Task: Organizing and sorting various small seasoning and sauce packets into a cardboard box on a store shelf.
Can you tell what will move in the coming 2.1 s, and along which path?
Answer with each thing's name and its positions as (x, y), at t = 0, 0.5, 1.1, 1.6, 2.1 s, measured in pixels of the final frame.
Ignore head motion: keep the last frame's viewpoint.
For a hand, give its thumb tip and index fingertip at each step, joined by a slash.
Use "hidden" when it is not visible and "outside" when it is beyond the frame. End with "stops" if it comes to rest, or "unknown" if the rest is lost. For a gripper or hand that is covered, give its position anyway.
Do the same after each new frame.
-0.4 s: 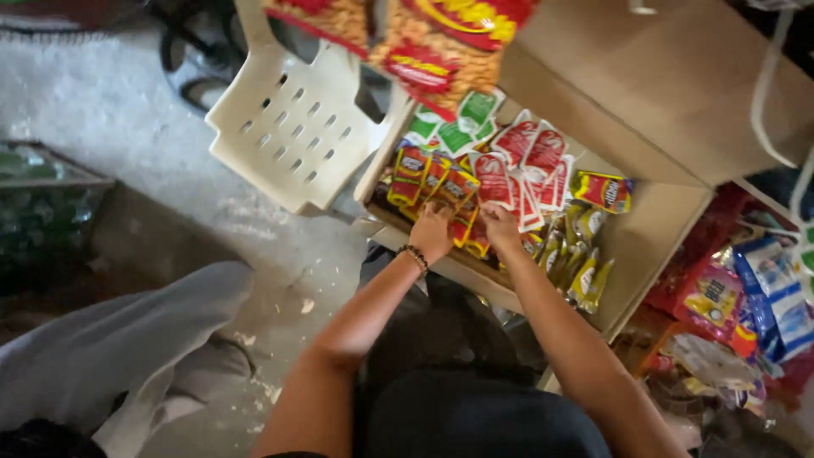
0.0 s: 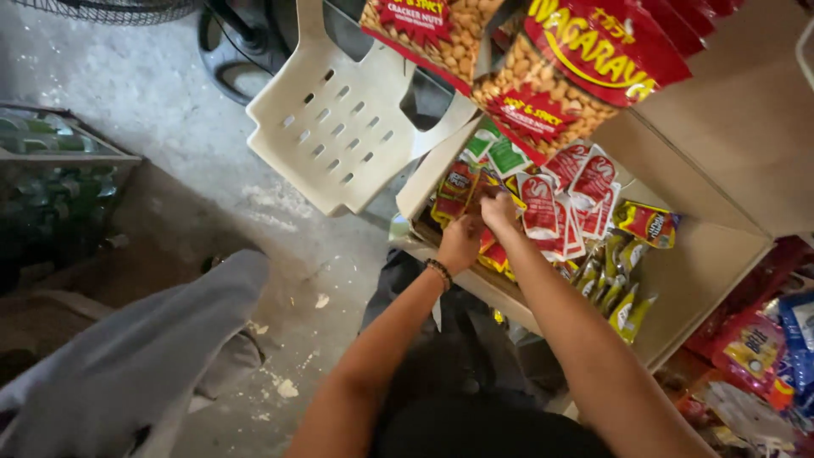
green and white sauce packet: (506, 156) (491, 144) (489, 184) (481, 221) (505, 242)
left hand: (480, 228)/(482, 223) (469, 224)/(471, 224) (463, 206)/(466, 207) (491, 219)/(490, 217) (511, 230)/(514, 226)
right hand: (481, 189)/(482, 184) (471, 147)/(468, 153) (491, 201)/(496, 201) (479, 271)/(487, 259) (507, 273)/(505, 271)

